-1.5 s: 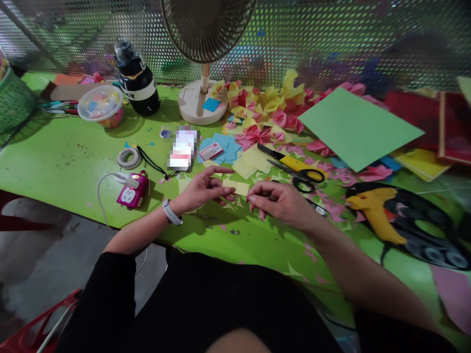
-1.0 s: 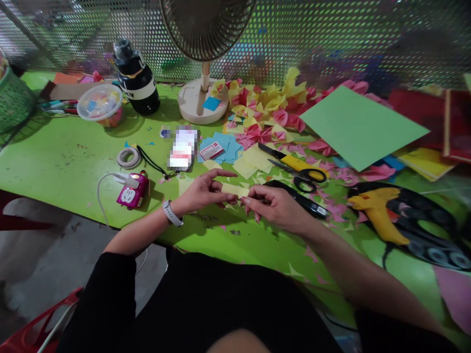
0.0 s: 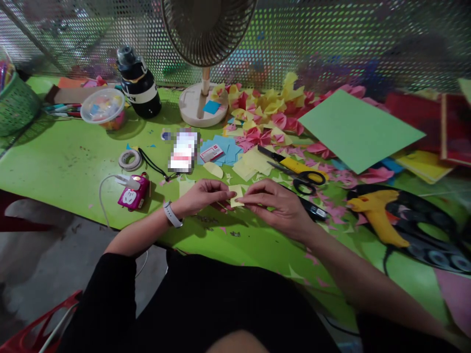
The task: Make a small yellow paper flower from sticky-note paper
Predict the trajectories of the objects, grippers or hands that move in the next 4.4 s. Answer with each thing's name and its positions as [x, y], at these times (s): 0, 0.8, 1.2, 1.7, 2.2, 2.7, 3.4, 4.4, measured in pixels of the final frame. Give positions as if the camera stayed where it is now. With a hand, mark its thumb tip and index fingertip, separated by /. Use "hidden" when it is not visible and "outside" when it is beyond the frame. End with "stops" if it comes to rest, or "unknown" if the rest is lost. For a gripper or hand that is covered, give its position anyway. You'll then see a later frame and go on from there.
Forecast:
folded yellow sticky-note paper: [236, 201] [240, 197] [240, 196] [237, 200] [236, 198] [231, 181] [226, 176] [226, 179]
black and yellow scissors: [297, 176] [297, 176] [297, 176] [297, 176] [297, 176] [300, 175] [287, 184] [245, 200]
left hand: [237, 196]/[232, 199] [239, 199]/[239, 201] [239, 199]/[240, 203] [243, 207]/[239, 213] [242, 205]/[235, 206] [234, 187]/[227, 186] [227, 180]/[221, 182] [230, 184]/[226, 185]
right hand: [246, 204]/[236, 205] [243, 196]/[243, 197] [244, 194]/[250, 195] [240, 199]/[250, 211] [240, 198]/[252, 211] [310, 182]/[316, 181] [283, 190]/[287, 184] [241, 214]/[252, 209]

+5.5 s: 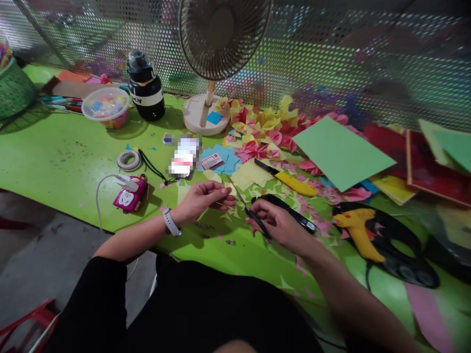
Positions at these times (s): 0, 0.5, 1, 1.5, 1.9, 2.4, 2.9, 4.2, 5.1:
folded yellow sticky-note paper: [229, 187] [229, 189] [229, 190] [229, 190] [227, 188] [221, 182] [218, 180] [204, 175] [232, 184]
yellow paper petal: [212, 176] [212, 176] [212, 176] [212, 176] [212, 176] [212, 176] hidden [215, 179] [231, 184]
black and yellow scissors: [249, 210] [249, 210] [249, 209] [251, 210] [253, 208] [300, 178] [297, 181] stops
left hand: [231, 191]/[227, 193] [233, 193]/[230, 196] [231, 190]/[228, 193] [229, 189]/[226, 191] [228, 187]/[224, 189] [219, 176]/[221, 181] [219, 175]/[222, 163] [215, 176]/[213, 168] [228, 185]/[219, 183]
right hand: [242, 223]/[253, 221] [243, 222]/[251, 219] [243, 219]/[253, 220] [244, 219]/[254, 221] [248, 220]/[259, 221] [302, 187]/[309, 188] [299, 188]/[308, 185] [249, 186]/[248, 188] [242, 191]/[242, 193]

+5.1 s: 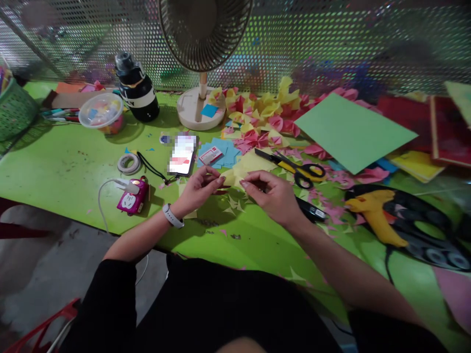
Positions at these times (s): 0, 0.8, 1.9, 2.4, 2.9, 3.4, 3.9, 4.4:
folded yellow sticky-note paper: [230, 178] [232, 185] [233, 186] [233, 186] [233, 185] [232, 177] [261, 186] [260, 183]
yellow paper petal: [230, 178] [232, 184] [233, 186] [233, 186] [233, 185] [232, 178] [261, 186] [260, 183]
left hand: [225, 180]/[217, 179] [228, 188]/[232, 181] [229, 190]/[229, 179] [229, 190]/[226, 187] [230, 189]/[225, 189] [227, 179]/[222, 179] [259, 191]/[256, 189] [261, 188]/[256, 184]
right hand: [240, 184]/[242, 186] [239, 188]/[242, 191] [235, 188]/[240, 179] [236, 187]/[239, 180] [239, 185]/[240, 178] [282, 187]/[279, 176] [298, 186]/[293, 177] [261, 163]/[265, 148]

